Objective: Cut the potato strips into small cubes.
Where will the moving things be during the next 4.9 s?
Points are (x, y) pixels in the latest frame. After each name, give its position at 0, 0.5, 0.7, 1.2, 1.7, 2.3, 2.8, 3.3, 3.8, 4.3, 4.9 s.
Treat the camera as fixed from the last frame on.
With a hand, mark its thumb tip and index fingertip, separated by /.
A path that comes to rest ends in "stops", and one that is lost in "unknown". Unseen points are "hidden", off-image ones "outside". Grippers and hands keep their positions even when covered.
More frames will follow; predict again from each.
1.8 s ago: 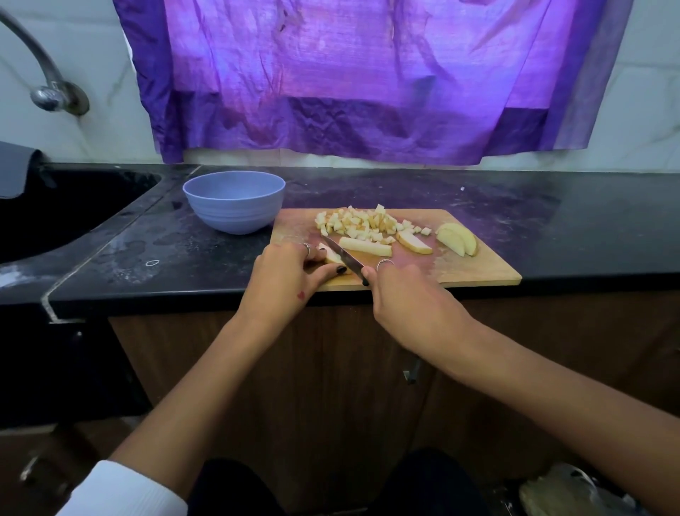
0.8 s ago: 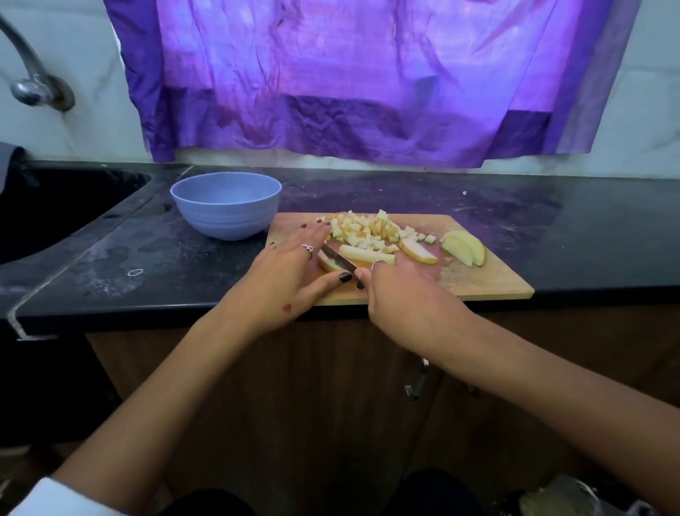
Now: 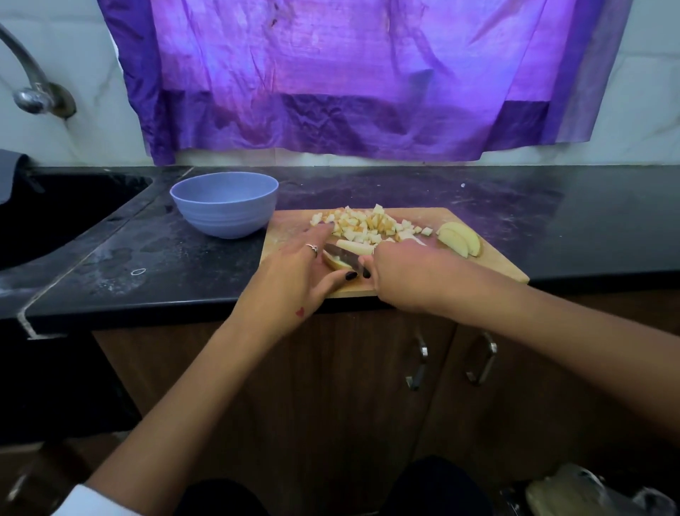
black-handled knife: (356, 262) (357, 261) (356, 260) (354, 264) (348, 271) (379, 268) (379, 263) (377, 257) (375, 251) (365, 255) (370, 250)
pale potato strip: hidden hidden hidden hidden (360, 241) (384, 230) (413, 231) stops
pale potato strip: (358, 247) (358, 247) (358, 247) (358, 247) (358, 247) (373, 244) (380, 244) (373, 243) hidden hidden hidden
left hand: (349, 268)/(334, 219) (350, 273)/(341, 231) (354, 268)/(339, 235) (351, 268)/(343, 244) (345, 271)/(338, 249) (322, 258)/(333, 244) (339, 248)/(330, 246) (325, 242)/(314, 248) (329, 241)/(321, 243) (325, 242)/(318, 245) (327, 244)/(322, 243)
right hand: (370, 267)/(368, 266) (371, 274)/(360, 258) (367, 272)/(359, 254) (372, 286)/(361, 273) (374, 300)/(362, 270) (395, 278)/(384, 272) (402, 283)/(386, 273) (393, 280)/(383, 266) (384, 255)/(373, 241) (376, 251)/(361, 241) (379, 250)/(363, 238)

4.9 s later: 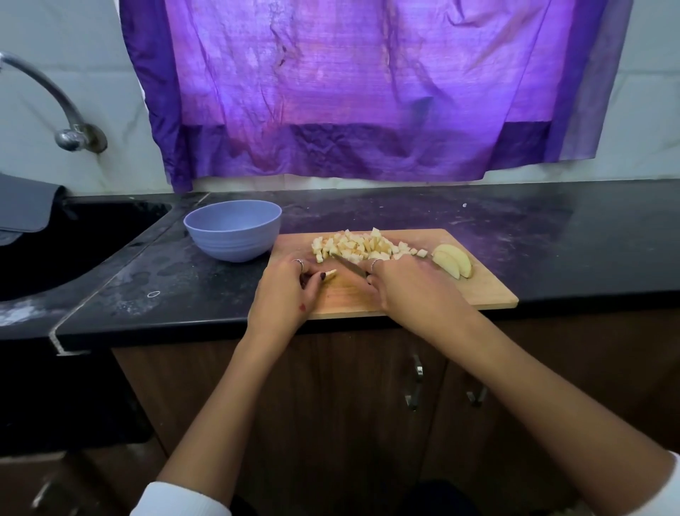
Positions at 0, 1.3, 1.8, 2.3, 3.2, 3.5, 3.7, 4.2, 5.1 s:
black-handled knife: (362, 272) (355, 281) (341, 279) (344, 280) (346, 286) (336, 278) (337, 282) (343, 287) (348, 281)
left hand: (323, 267)/(320, 265) (322, 266)/(318, 264) (320, 269)/(323, 268) (321, 267)/(321, 265) (314, 274)/(310, 269) (315, 276)/(315, 271) (315, 276)/(312, 278) stops
right hand: (370, 273)/(357, 261) (365, 279)/(344, 259) (346, 277)/(335, 269) (359, 285)/(334, 262) (356, 286)/(337, 267) (343, 279)/(330, 272) (342, 285)/(322, 271) (344, 286)/(335, 273) (355, 282)/(335, 255)

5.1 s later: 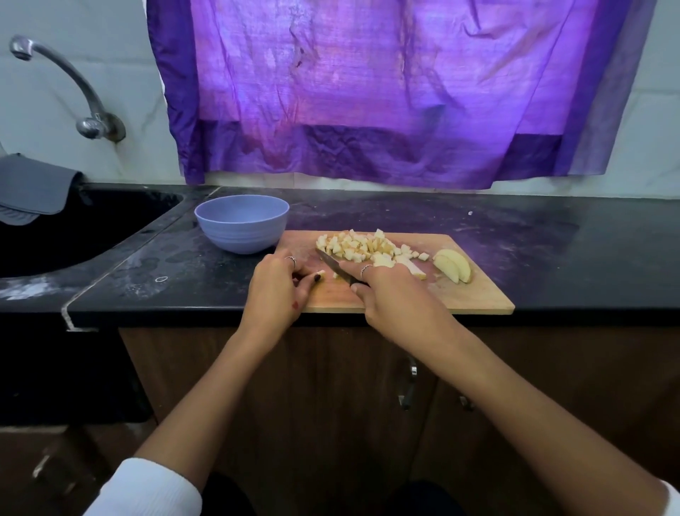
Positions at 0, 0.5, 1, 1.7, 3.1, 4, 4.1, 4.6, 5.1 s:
black-handled knife: (348, 278) (333, 285) (337, 287) (340, 272) (422, 237) (432, 254) (431, 259) (395, 276) (385, 288)
pale potato strip: (381, 261) (381, 261) (381, 261) hidden (392, 273) (360, 282) (345, 288) (336, 295) (328, 293)
left hand: (318, 269)/(311, 272) (313, 271)/(312, 273) (308, 272)/(314, 269) (316, 271)/(314, 271) (400, 279)/(374, 246) (342, 270)/(342, 256) (329, 280)/(330, 264) (317, 290)/(312, 282) (319, 286)/(310, 282)
right hand: (355, 279)/(338, 252) (341, 292)/(326, 275) (340, 292)/(330, 272) (345, 275)/(322, 248) (431, 238)/(425, 242) (443, 260)/(434, 250) (439, 263)/(430, 250) (408, 285)/(397, 251) (395, 290)/(377, 264)

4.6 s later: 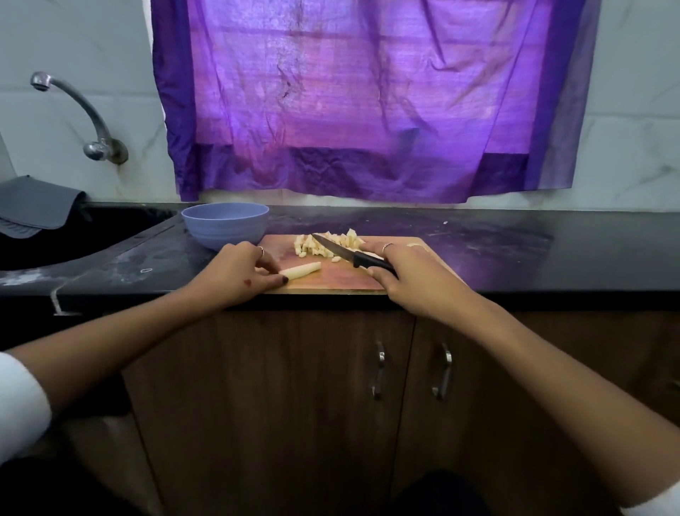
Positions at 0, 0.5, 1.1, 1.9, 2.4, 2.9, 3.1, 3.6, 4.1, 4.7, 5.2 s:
black-handled knife: (355, 257) (345, 268) (333, 273) (320, 269) (329, 269) (332, 275) (332, 262) (318, 270) (327, 269) stops
right hand: (366, 264)/(357, 236) (353, 268)/(339, 248) (339, 277)/(330, 262) (325, 272)/(318, 257) (335, 273)/(325, 257) (338, 278)/(328, 262) (338, 269)/(330, 249) (323, 274)/(317, 260) (333, 272)/(323, 252) (329, 277)/(321, 263) (326, 270)/(316, 249)

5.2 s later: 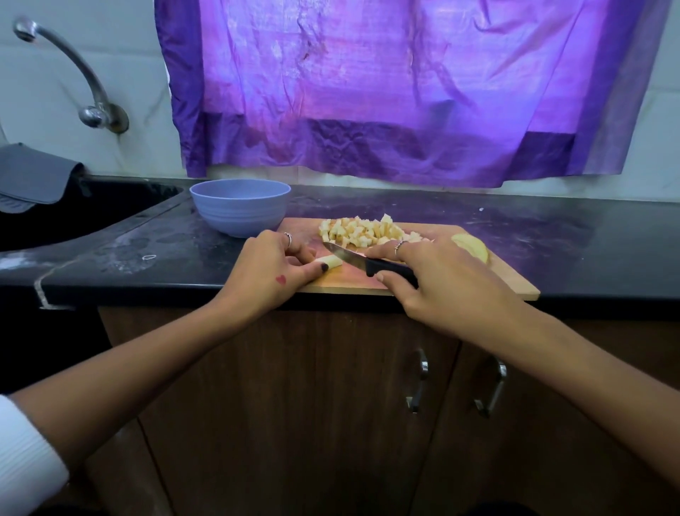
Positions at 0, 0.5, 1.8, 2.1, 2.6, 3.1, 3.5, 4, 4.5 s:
black-handled knife: (367, 264) (364, 269) (369, 257) (356, 264) (367, 257) (354, 265) (355, 262) (346, 261) (357, 263)
left hand: (325, 263)/(314, 267) (328, 261)/(319, 269) (327, 256)/(321, 259) (328, 256)/(324, 259) (333, 256)/(327, 261) (332, 256)/(328, 262) (334, 252)/(328, 261) (331, 251)/(326, 259) (326, 253)/(323, 254)
right hand: (372, 266)/(356, 239) (369, 270)/(359, 248) (376, 259)/(361, 230) (361, 264)/(347, 238) (374, 261)/(360, 235) (359, 270)/(347, 246) (359, 264)/(344, 236) (344, 263)/(338, 242) (360, 261)/(349, 229)

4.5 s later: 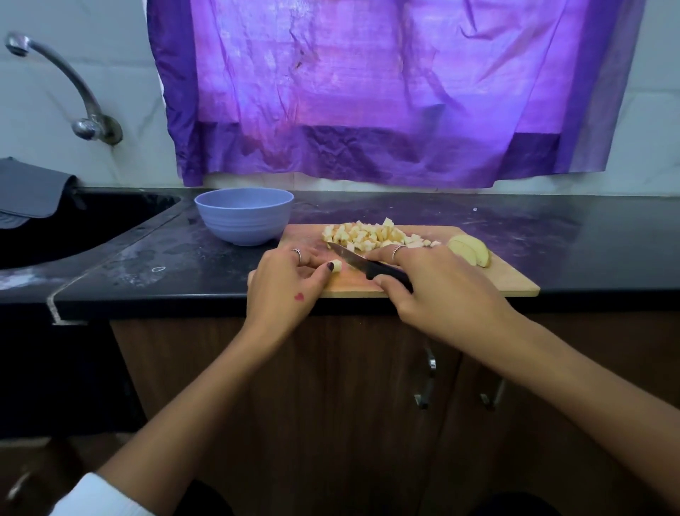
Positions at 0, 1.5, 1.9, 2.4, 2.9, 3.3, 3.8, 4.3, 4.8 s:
black-handled knife: (368, 267) (358, 260) (349, 267) (344, 267) (360, 258) (375, 266) (425, 224) (396, 237) (386, 228)
left hand: (335, 258)/(331, 259) (333, 259)/(330, 266) (330, 262)/(329, 264) (330, 264)/(327, 267) (330, 261)/(319, 265) (349, 257)/(344, 259) (347, 241)/(341, 240) (314, 191)/(326, 208) (306, 191)/(314, 208)
right hand: (371, 265)/(358, 234) (359, 261)/(349, 236) (352, 267)/(344, 242) (345, 267)/(341, 250) (366, 259)/(364, 239) (382, 266)/(378, 253) (436, 231)/(434, 222) (409, 233)/(401, 217) (397, 227)/(395, 221)

